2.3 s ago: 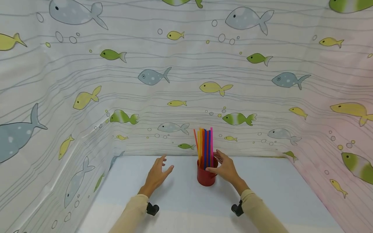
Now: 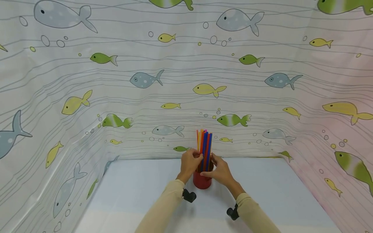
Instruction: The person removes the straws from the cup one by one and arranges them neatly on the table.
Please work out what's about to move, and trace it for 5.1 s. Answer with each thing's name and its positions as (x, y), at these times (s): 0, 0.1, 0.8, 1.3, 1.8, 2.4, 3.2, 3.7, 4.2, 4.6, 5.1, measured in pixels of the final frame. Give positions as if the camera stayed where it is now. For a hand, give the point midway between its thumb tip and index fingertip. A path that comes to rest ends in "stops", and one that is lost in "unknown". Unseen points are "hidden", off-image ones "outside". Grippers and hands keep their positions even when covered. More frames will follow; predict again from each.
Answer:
red straw: (202, 150) (201, 150) (194, 144) (181, 134) (176, 156) (175, 177) (174, 187) (175, 189) stops
left hand: (198, 155) (197, 154) (191, 141) (178, 130) (172, 150) (172, 169) (171, 180) (171, 181) (170, 179) (171, 178) (178, 168)

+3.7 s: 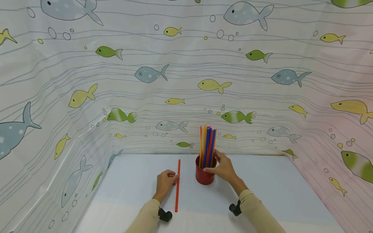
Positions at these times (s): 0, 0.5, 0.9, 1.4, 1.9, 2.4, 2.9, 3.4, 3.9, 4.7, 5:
blue straw: hidden hidden hidden hidden hidden hidden (206, 147) (205, 147) (201, 143) (185, 133) (179, 144)
left hand: (174, 176) (173, 174) (174, 174) (182, 163) (198, 152) (202, 153) (203, 153) (202, 153) (198, 144) (181, 131) (175, 140)

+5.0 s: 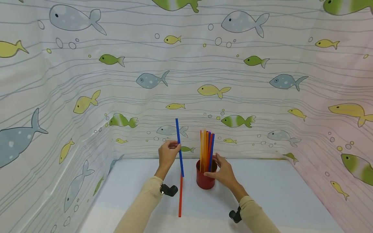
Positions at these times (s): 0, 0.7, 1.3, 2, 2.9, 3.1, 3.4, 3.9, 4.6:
blue straw: (180, 148) (173, 174) (174, 183) (174, 186) (180, 189) stops
left hand: (176, 144) (169, 168) (171, 177) (171, 180) (174, 174) (179, 166) (190, 158) (203, 158) (207, 161)

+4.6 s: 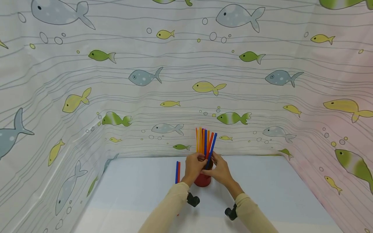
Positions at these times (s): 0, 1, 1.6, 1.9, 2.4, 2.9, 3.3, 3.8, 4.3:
red straw: (209, 150) (207, 147) (198, 132) (189, 131) (175, 146) (170, 163) (170, 174) (170, 181) (170, 184)
left hand: (203, 159) (201, 155) (194, 136) (186, 133) (171, 146) (167, 162) (166, 171) (167, 178) (166, 181)

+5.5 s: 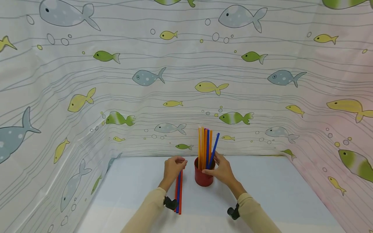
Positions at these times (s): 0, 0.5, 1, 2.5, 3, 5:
blue straw: (213, 152) (213, 152) (214, 152) (209, 147) (201, 142) (171, 171)
left hand: (183, 162) (201, 155) (208, 158) (205, 153) (199, 143) (168, 167)

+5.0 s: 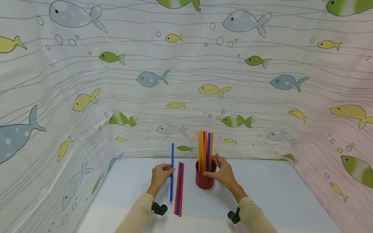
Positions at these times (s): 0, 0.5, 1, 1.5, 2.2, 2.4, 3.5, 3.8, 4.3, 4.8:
blue straw: (172, 172) (173, 180) (173, 184) (175, 186) stops
left hand: (169, 168) (170, 177) (171, 181) (171, 182) (184, 165) (191, 160) (205, 160) stops

